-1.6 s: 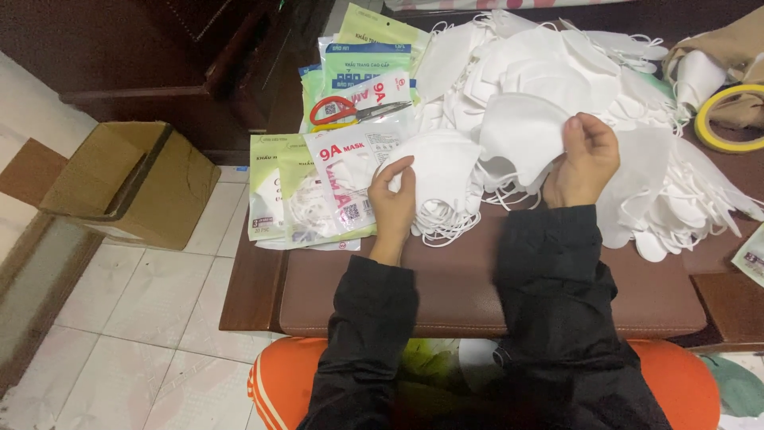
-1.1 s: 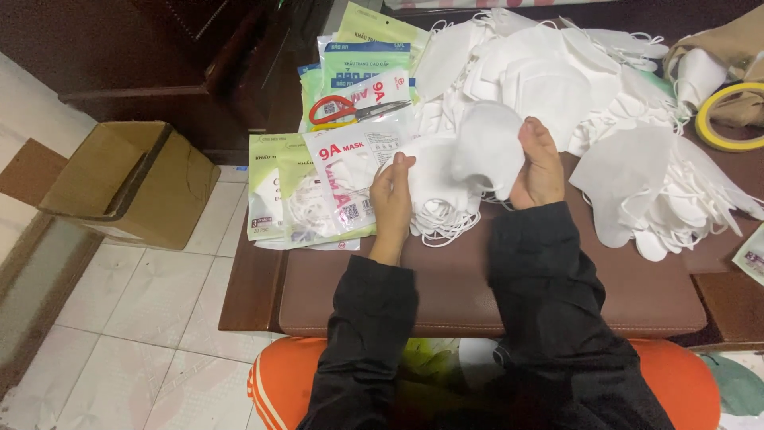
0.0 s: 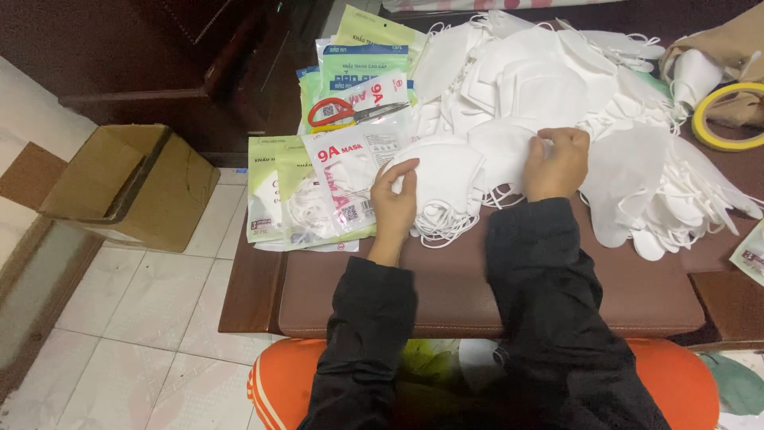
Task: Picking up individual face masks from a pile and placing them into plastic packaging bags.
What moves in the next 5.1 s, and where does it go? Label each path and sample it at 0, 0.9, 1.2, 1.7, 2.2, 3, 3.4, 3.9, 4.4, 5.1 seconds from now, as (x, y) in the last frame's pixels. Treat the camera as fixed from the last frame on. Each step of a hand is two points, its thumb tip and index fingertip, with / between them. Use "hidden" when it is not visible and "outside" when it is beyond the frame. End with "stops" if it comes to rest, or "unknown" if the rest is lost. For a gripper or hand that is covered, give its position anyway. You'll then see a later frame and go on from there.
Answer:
stack of white face masks: (439, 182) (439, 183) (439, 183) (434, 186) (439, 180) (444, 183) (399, 154) (395, 153) (413, 157) (398, 154)
single white face mask: (504, 150) (501, 152) (504, 150) (486, 146) (439, 168) hidden hidden hidden hidden hidden
single white face mask: hidden hidden hidden hidden (501, 149) (448, 171) hidden hidden hidden hidden
small bunch of white face masks: hidden hidden hidden hidden hidden hidden (449, 196) (464, 177) (512, 139) (516, 144)
left hand: (411, 173)/(415, 161) (412, 173)/(417, 163) (412, 174)/(417, 163) (412, 165)/(415, 161) (410, 170)/(398, 145) (427, 167)/(415, 160) (367, 165)/(357, 157) (363, 164)/(354, 157) (380, 162)/(370, 155) (366, 164)/(353, 160)
right hand: (540, 141)/(543, 137) (515, 167)/(525, 144) (510, 165)/(520, 157) (500, 144)/(517, 128) (512, 158)/(528, 134) (453, 164)/(466, 147) (439, 194)/(458, 157) (454, 177)/(477, 131) (512, 138)/(547, 98) (455, 192)/(462, 180)

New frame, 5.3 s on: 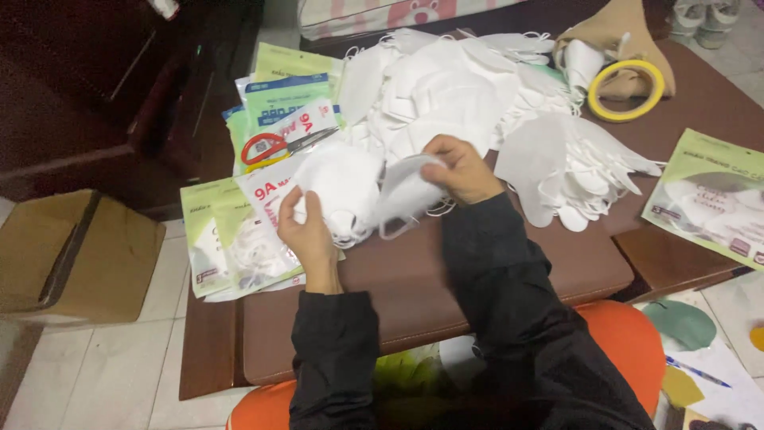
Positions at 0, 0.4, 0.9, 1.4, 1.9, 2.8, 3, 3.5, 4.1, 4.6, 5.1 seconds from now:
stack of white face masks: (343, 185) (384, 223) (411, 238) (421, 245) (433, 243) (448, 248) (435, 226) stops
single white face mask: (406, 191) (385, 212) hidden hidden hidden hidden hidden hidden hidden hidden hidden
left hand: (311, 193)/(297, 188) (362, 193)/(356, 190) (386, 208)/(385, 199) (446, 283)/(413, 225) (442, 265)/(417, 233) (452, 266)/(439, 225) (428, 213)/(406, 197) (421, 210)/(430, 201) stops
right hand: (418, 172)/(422, 160) (373, 202)/(376, 177) (429, 240)/(409, 213) (435, 268)/(439, 212) (440, 271)/(441, 206) (444, 270)/(448, 196) (468, 240)/(482, 169) (465, 224)/(457, 195) (452, 242)/(452, 210) (455, 230)/(451, 208) (454, 228)/(451, 209)

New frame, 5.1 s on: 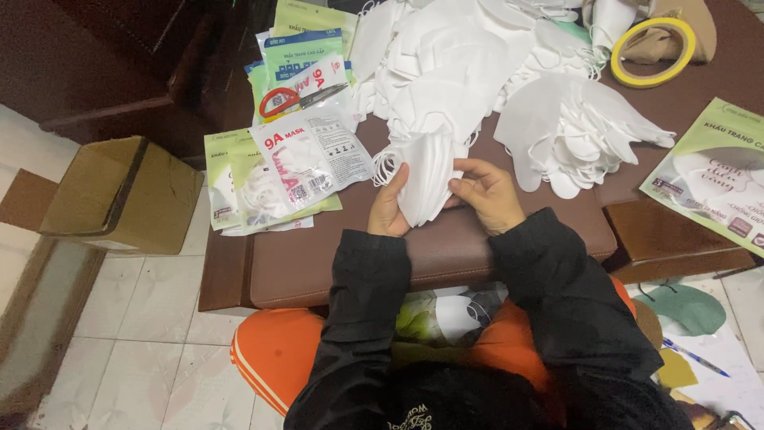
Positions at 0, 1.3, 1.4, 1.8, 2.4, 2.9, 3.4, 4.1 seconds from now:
right hand: (448, 183)/(448, 164) (455, 179)/(446, 170) (463, 171)/(450, 170) (457, 170)/(461, 157) (459, 173)/(452, 155) stops

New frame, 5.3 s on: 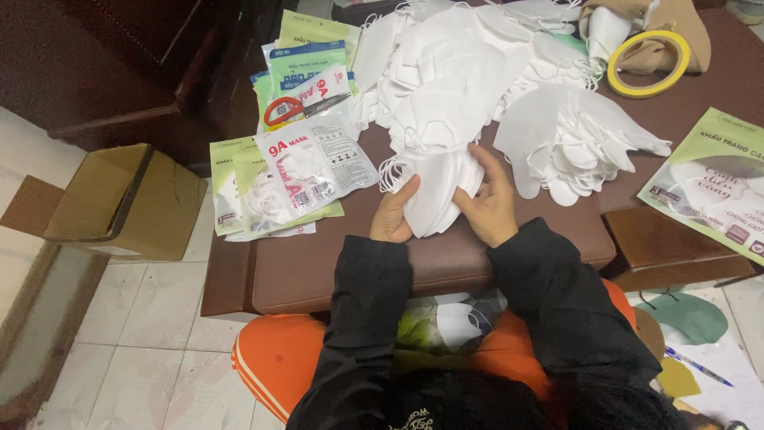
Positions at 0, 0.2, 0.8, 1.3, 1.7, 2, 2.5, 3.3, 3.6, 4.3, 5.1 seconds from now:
stack of white face masks: (434, 189) (433, 191) (433, 190) (439, 185) (438, 183) (422, 184) (432, 191) (354, 220) (352, 229) (498, 175) (499, 174)
light green mask pouch: (714, 186) (714, 186) (714, 186) (714, 186) (714, 186) (714, 186) (752, 178) (474, 169) (407, 225) (385, 222) (380, 226)
left hand: (423, 178)/(424, 169) (424, 178)/(424, 167) (427, 177)/(426, 166) (437, 180)/(408, 166) (445, 205)/(412, 153) (424, 188)/(402, 163) (426, 188)/(415, 160) (334, 226)/(329, 191) (341, 237)/(315, 207) (439, 195)/(415, 174) (438, 189)/(422, 179)
right hand: (450, 183)/(471, 150) (459, 177)/(453, 168) (458, 179)/(460, 156) (456, 190)/(478, 147) (456, 199)/(461, 162) (572, 146)/(577, 137) (755, 213)/outside (493, 215)/(505, 205) (411, 324)/(399, 304) (488, 186)/(507, 149) (489, 183)/(511, 148)

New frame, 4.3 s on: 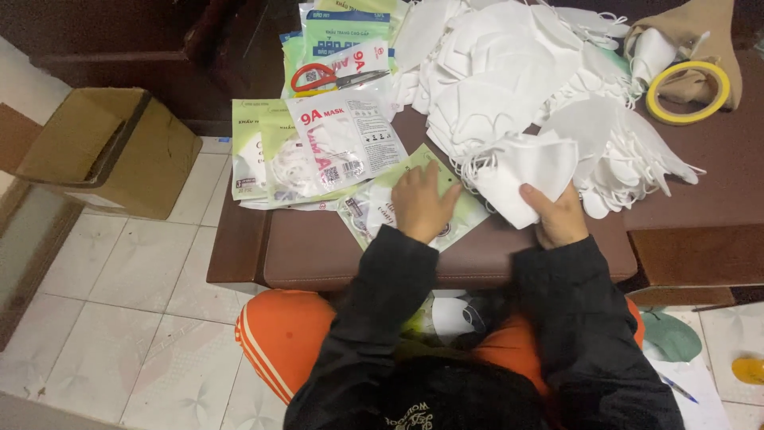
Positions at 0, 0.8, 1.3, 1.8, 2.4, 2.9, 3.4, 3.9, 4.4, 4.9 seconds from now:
stack of white face masks: (525, 173) (526, 173) (537, 169) (504, 194) (463, 208) (452, 212) (404, 215) (442, 159) (416, 223) (409, 240)
light green mask pouch: (400, 205) (394, 209) (388, 207) (398, 216) (399, 200) (405, 204) (412, 217) (444, 159) (423, 228) (423, 236)
left hand: (458, 186)/(436, 161) (458, 180)/(442, 168) (417, 194)/(411, 159) (453, 225)/(443, 216) (444, 190)/(445, 176) (450, 194)/(454, 177) (490, 227)/(496, 212) (424, 220)/(394, 211) (484, 258)/(449, 281) (399, 277)/(415, 257)
right hand: (515, 182)/(537, 150) (515, 180)/(539, 149) (526, 175)/(548, 147) (510, 201)/(514, 177) (458, 210)/(467, 191) (446, 221)/(440, 199) (450, 236)/(440, 220) (450, 231)/(442, 210) (487, 278)/(481, 252) (446, 230)/(445, 203)

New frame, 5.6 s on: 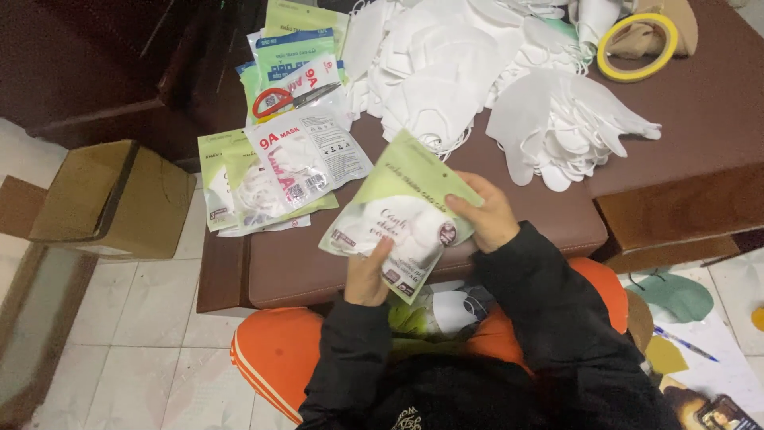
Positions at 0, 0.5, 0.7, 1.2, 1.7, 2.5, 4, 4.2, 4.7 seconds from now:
stack of white face masks: (394, 229) (418, 279) (418, 261) (395, 197) (322, 156) (305, 196) (267, 172) (254, 168) (255, 157)
light green mask pouch: (400, 215) (420, 265) (417, 247) (394, 185) (321, 148) (298, 184) (267, 166) (253, 161) (254, 153)
white 9A mask pouch: (308, 153) (308, 153) (308, 153) (308, 153) (308, 153) (306, 113) (328, 119) (311, 123) (317, 125)
light green mask pouch: (258, 189) (258, 189) (258, 189) (258, 189) (258, 189) (251, 181) (279, 214) (271, 213) (276, 203)
light green mask pouch: (215, 183) (215, 183) (215, 183) (215, 183) (225, 182) (225, 158) (268, 228) (263, 225) (265, 218)
white plastic mask pouch: (269, 227) (269, 227) (269, 227) (269, 227) (269, 227) hidden (285, 239) (280, 229) (283, 226)
left hand: (394, 236)/(380, 204) (389, 233)/(386, 235) (374, 216)/(376, 217) (214, 197)/(204, 195) (198, 148)/(210, 166) (280, 172)/(228, 145) (231, 137)/(236, 149) (229, 139)/(232, 149) (174, 144)/(170, 151)
right hand: (440, 200)/(446, 174) (444, 219)/(444, 202) (416, 250)/(418, 220) (397, 169)/(400, 149) (311, 115)/(341, 115) (293, 156)/(316, 138) (260, 153)/(290, 142) (254, 146)/(287, 123) (341, 102)/(355, 95)

